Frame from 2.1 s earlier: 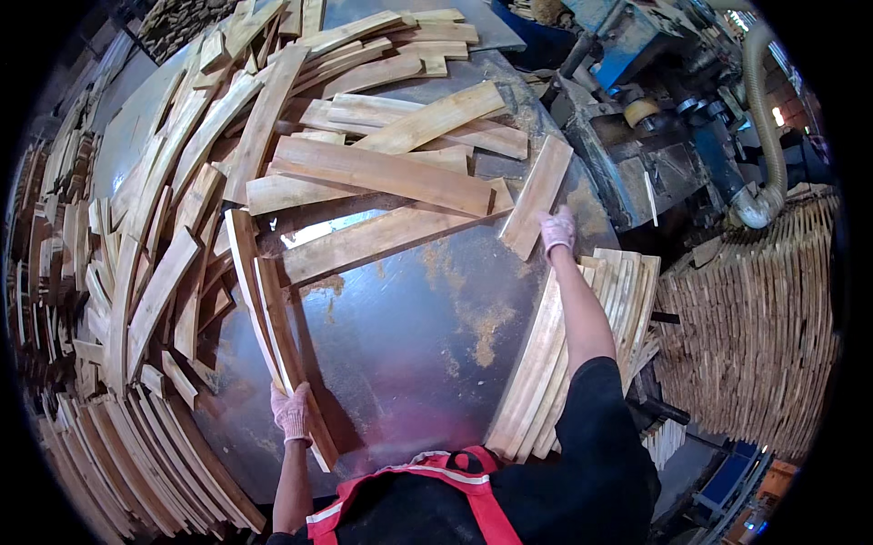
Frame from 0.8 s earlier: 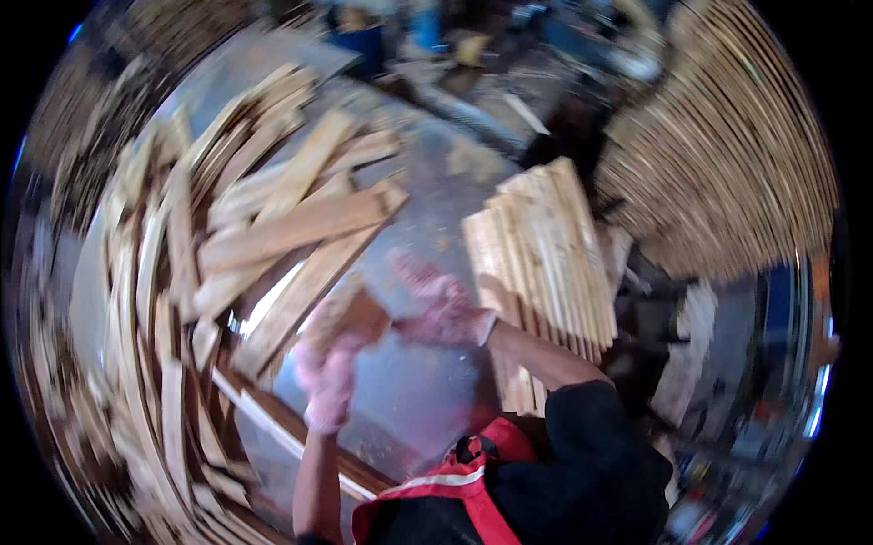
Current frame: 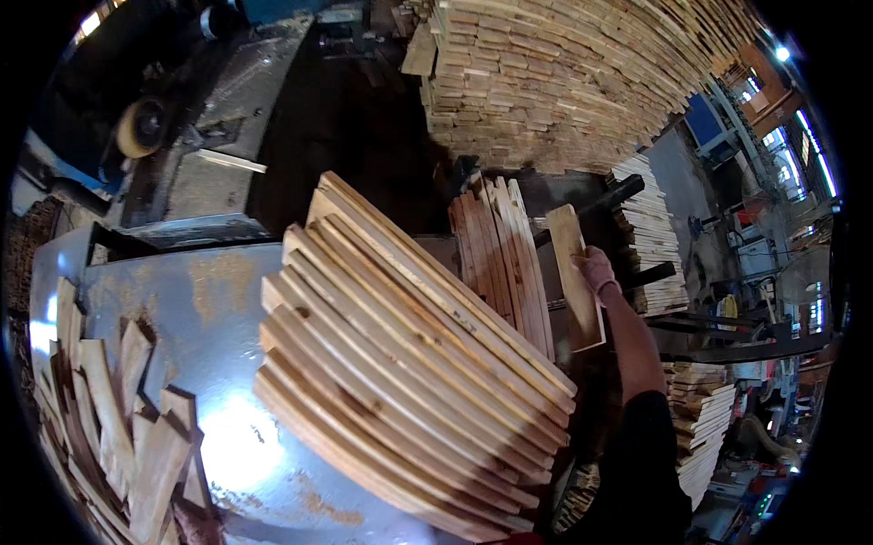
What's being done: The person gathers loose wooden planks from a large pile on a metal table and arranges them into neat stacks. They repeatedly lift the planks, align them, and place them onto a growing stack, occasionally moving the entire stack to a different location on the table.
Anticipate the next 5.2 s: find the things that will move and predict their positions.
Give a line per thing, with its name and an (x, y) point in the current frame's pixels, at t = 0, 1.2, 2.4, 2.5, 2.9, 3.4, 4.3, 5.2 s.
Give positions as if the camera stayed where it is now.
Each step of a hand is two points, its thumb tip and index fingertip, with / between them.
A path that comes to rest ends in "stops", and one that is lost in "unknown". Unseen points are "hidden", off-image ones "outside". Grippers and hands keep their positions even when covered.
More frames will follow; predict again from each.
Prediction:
reddish wooden plank: (161, 477) (160, 476) outside outside outside outside hidden hidden
yellowish wooden plank: (106, 409) (106, 409) (106, 409) (136, 440) (113, 418) (164, 510) outside hidden
pale wooden plank: (130, 372) (130, 372) (130, 372) (130, 372) (130, 372) (170, 493) outside hidden
light brown plank: (120, 522) (120, 522) (120, 522) (120, 522) (120, 522) (120, 522) (120, 522) outside
right hand: (577, 260)/(576, 262) (182, 435)/(135, 415) (170, 489)/(144, 478) (141, 444)/(119, 435) (130, 422)/(99, 390) (167, 505)/(172, 477) (219, 520)/(183, 487) outside

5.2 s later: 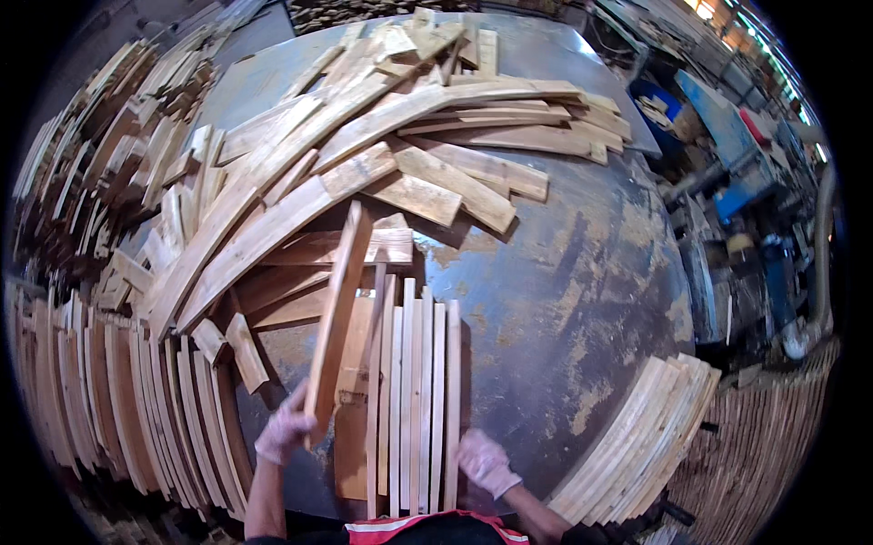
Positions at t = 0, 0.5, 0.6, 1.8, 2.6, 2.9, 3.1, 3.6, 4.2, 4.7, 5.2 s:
bundle of wooden planks: (409, 398) (409, 398) (409, 398) (409, 398) (409, 398) (411, 415) (397, 417) (404, 410) (387, 394) stops
light brown plank: (337, 320) (377, 389) (377, 389) hidden hidden hidden hidden hidden hidden hidden hidden
tan wooden plank: (452, 402) (480, 357) (480, 357) (480, 357) (480, 357) hidden hidden hidden hidden hidden hidden
pair of pale planks: (453, 188) (399, 196) (400, 196) (436, 292) (492, 407) (469, 428) (463, 425) (447, 411) (442, 354) (442, 354) hidden
pair of brown planks: (321, 248) (321, 248) (321, 248) (202, 216) (334, 422) (338, 427) (331, 409) (353, 402) hidden hidden hidden
narrow tan plank: hidden hidden hidden hidden (482, 214) (482, 214) (482, 214) (482, 214) (473, 207) (477, 243) (450, 398)
wide brown plank: hidden hidden hidden hidden (295, 313) (295, 313) (295, 313) (295, 313) (293, 301) (249, 280) (193, 377)
left hand: (324, 424)/(329, 383) (333, 342)/(321, 307) (345, 298)/(339, 252) (263, 171)/(246, 87) (333, 385)/(338, 380) (320, 389)/(325, 394) (318, 370)/(326, 375) (348, 366)/(342, 355) (334, 308)/(329, 275) (293, 277)/(288, 232) (270, 352)/(269, 297)
right hand: (454, 445)/(467, 427) (446, 228)/(455, 179) (454, 219)/(459, 179) (567, 313)/(571, 295) (494, 462)/(489, 458) (474, 482)/(466, 470) (471, 486)/(469, 474) (453, 507)/(466, 484) (477, 230)/(501, 191) (513, 282)/(538, 247) (484, 441)/(486, 430)

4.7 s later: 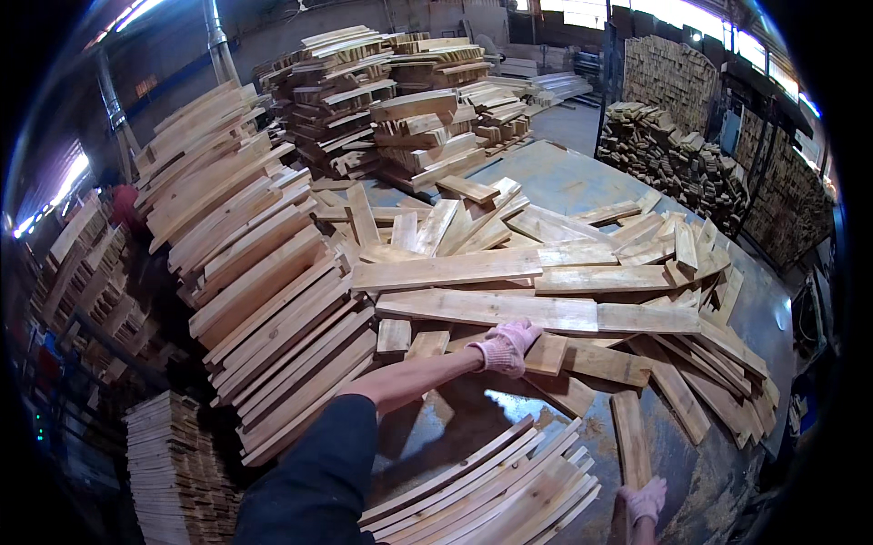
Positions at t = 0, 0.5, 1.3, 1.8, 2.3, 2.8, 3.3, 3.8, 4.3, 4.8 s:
bundle of wooden planks: (491, 493) (491, 493) (491, 493) (477, 520) (475, 518) (478, 518) (525, 490) outside (425, 530) (439, 534)
narrow tan plank: (632, 450) (514, 537) outside outside hidden hidden hidden hidden hidden hidden
wide brown plank: (491, 346) (424, 385) (410, 436) (425, 474) (443, 481) hidden hidden hidden hidden hidden
left hand: (512, 370)/(534, 336) (476, 415)/(517, 383) (457, 376)/(464, 379) (447, 464)/(442, 434) (464, 467)/(461, 445) (470, 468)/(477, 448) (422, 435)/(443, 404) (299, 498)/(322, 481) (355, 490)/(375, 470) (377, 484)/(384, 478)
right hand: (621, 493)/(655, 480) outside (485, 533)/(543, 527) outside/(531, 541) outside/(551, 542) outside/(539, 537) outside outside outside outside

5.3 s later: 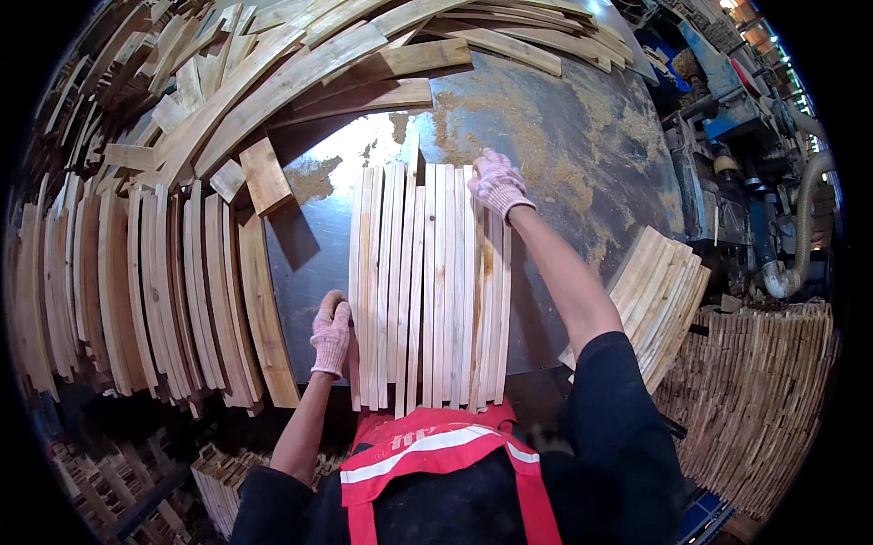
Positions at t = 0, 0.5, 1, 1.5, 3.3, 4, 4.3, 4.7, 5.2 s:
bundle of wooden planks: (428, 286) (460, 271) (433, 279) (428, 276) (424, 279) (405, 327) (413, 294) (418, 298) (420, 297)
stained wooden plank: (484, 286) (491, 237) (595, 292) (604, 319) stops
left hand: (342, 303)/(334, 291) (519, 255)/(486, 208) (498, 193)/(487, 153) (491, 195)/(492, 163) (377, 268)/(362, 232) (337, 353)/(331, 312) (345, 336)/(342, 306) (346, 328)/(338, 313) (387, 217)/(359, 186)
right hand: (476, 179)/(478, 163) (518, 250)/(544, 241) (580, 325)/(612, 309) (520, 288)/(556, 261) (480, 261)/(492, 241) (479, 320)/(491, 281) (479, 321)/(478, 294) (491, 338)/(493, 319) (474, 344)/(489, 322)

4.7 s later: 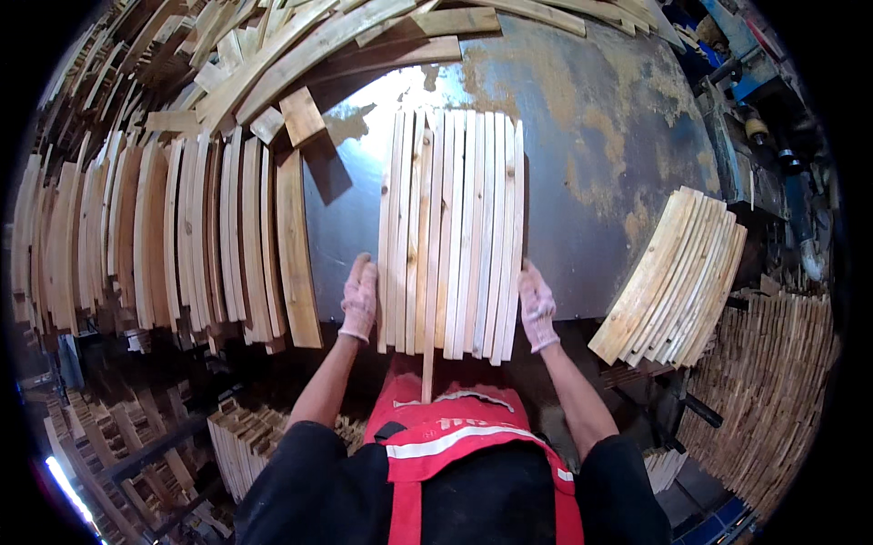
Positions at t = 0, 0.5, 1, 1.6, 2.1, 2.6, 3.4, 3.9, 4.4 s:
smooth tan plank: hidden hidden hidden (522, 240) (524, 245) (395, 195) (480, 211) (628, 271) (622, 277)
left hand: (373, 264)/(368, 252) (416, 152)/(390, 129) (381, 203)/(378, 194) (556, 254)/(511, 212) (539, 253)/(526, 239) (390, 193)/(394, 185) (483, 209)/(478, 215) (632, 301)/(623, 269) (384, 185)/(380, 179)
right hand: (522, 277)/(525, 261) (504, 285)/(521, 266) (496, 293)/(525, 259) (536, 286)/(558, 273) (520, 292)/(546, 267) (496, 278)/(509, 256) (544, 269)/(557, 252) (649, 284)/(647, 277) (507, 238)/(518, 215)

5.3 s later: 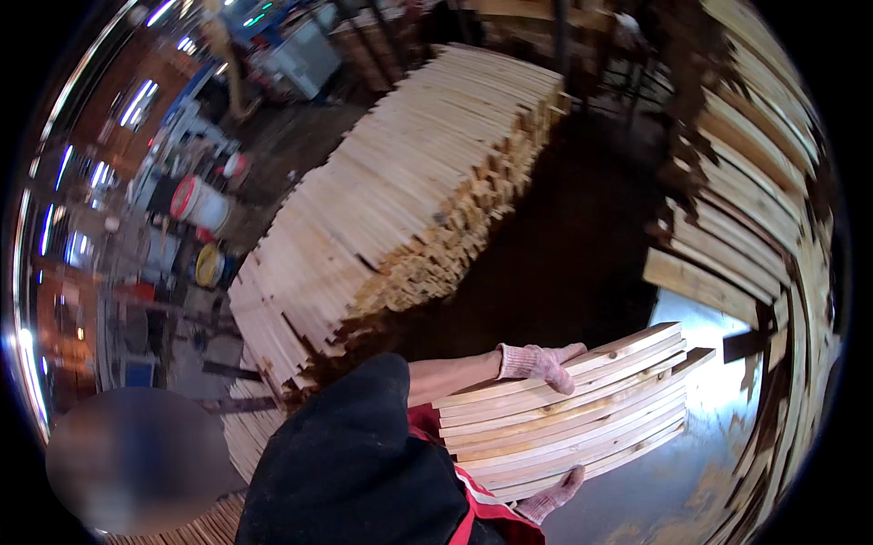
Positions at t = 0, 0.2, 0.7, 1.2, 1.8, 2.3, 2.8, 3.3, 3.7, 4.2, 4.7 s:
bundle of wooden planks: (559, 413) (538, 368) (401, 236) (427, 134) (490, 83) stops
golden wooden plank: hidden hidden hidden hidden hidden (457, 133) (447, 109) (510, 69) (508, 61) stops
pale wooden plank: hidden hidden hidden hidden hidden hidden hidden hidden (467, 85) (456, 87) (433, 89)
left hand: (568, 395)/(587, 355) (515, 349)/(535, 302) (348, 250)/(351, 231) (379, 168)/(391, 172) (470, 99)/(461, 110) (407, 106)/(401, 111) (394, 58)/(394, 57) (448, 102)/(442, 99) (452, 118)/(448, 115) (453, 131)/(450, 118) (455, 128)/(453, 113)
right hand: (583, 471)/(573, 448) (578, 430)/(571, 412) (434, 252)/(453, 239) (452, 96)/(467, 96) (511, 45)/(512, 41) (516, 161)/(524, 171) (514, 169)/(525, 173) (556, 102)/(571, 99) (502, 107)/(494, 84) (493, 105)/(487, 88) (475, 95)/(461, 85)

